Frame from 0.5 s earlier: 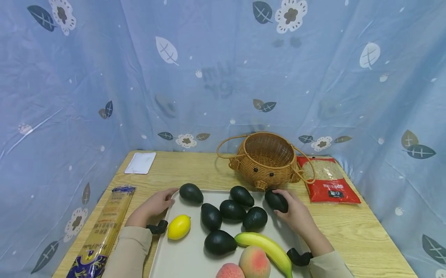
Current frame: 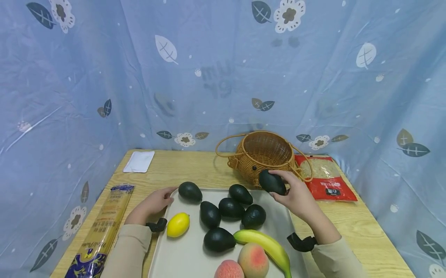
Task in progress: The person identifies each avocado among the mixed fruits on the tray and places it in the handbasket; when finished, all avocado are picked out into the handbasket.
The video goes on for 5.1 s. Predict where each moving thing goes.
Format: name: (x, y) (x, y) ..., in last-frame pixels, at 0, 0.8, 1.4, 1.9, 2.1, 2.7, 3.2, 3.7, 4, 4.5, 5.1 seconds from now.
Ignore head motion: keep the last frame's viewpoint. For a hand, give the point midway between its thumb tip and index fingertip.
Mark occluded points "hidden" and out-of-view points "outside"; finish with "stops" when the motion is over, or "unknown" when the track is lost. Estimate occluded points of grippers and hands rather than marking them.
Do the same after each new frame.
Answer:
dark green avocado: (272, 182) (268, 147) (269, 165) stops
dark green avocado: (240, 195) (240, 195) (240, 195) (240, 195) (240, 195) (238, 194) (237, 194) (240, 177) (255, 153) (269, 144) (258, 158)
right hand: (272, 183) (268, 145) (267, 147) (251, 160) (242, 174) (233, 194) (233, 196) (236, 178) (251, 153) (266, 143) (256, 157)

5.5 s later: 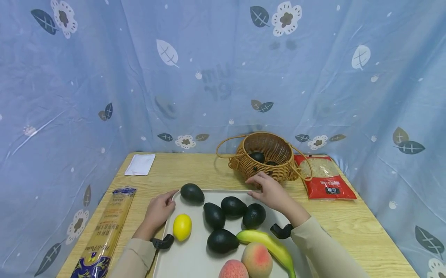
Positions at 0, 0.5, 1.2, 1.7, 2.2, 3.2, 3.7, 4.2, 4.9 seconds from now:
dark green avocado: (254, 216) (254, 217) (255, 211) (256, 176) (265, 146) (262, 157) stops
dark green avocado: (233, 206) (233, 206) (233, 206) (233, 206) (233, 206) (233, 206) (233, 206) (234, 206) (242, 171)
right hand: (248, 190) (251, 210) (251, 210) (254, 177) (262, 144) (250, 158) (232, 198) (231, 208) (239, 171)

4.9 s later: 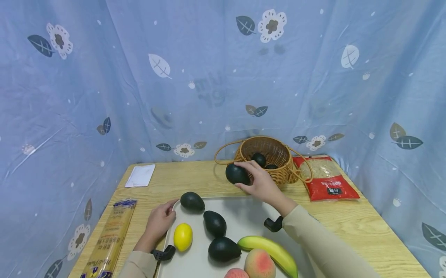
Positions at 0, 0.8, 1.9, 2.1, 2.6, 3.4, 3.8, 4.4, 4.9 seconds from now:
dark green avocado: (238, 175) (265, 149) (261, 161) (261, 161) (261, 161) (261, 161) (261, 161) hidden hidden
dark green avocado: (224, 249) (224, 249) (224, 249) (224, 249) (224, 257) (220, 241) (237, 183) (264, 153) (269, 152)
right hand: (236, 176) (264, 147) (217, 207) (210, 235) (213, 267) (213, 250) (227, 184) (260, 147) (265, 149)

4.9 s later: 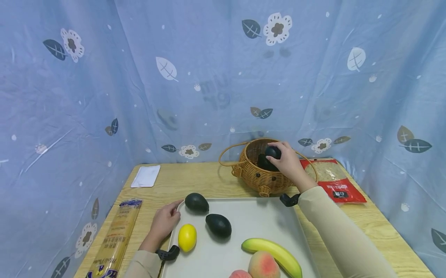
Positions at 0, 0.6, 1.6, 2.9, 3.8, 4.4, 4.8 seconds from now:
dark green avocado: (219, 225) (219, 225) (217, 224) (241, 177) (266, 159) stops
right hand: (270, 151) (232, 175) (218, 233) (238, 183) (265, 157) (211, 180) (189, 209)

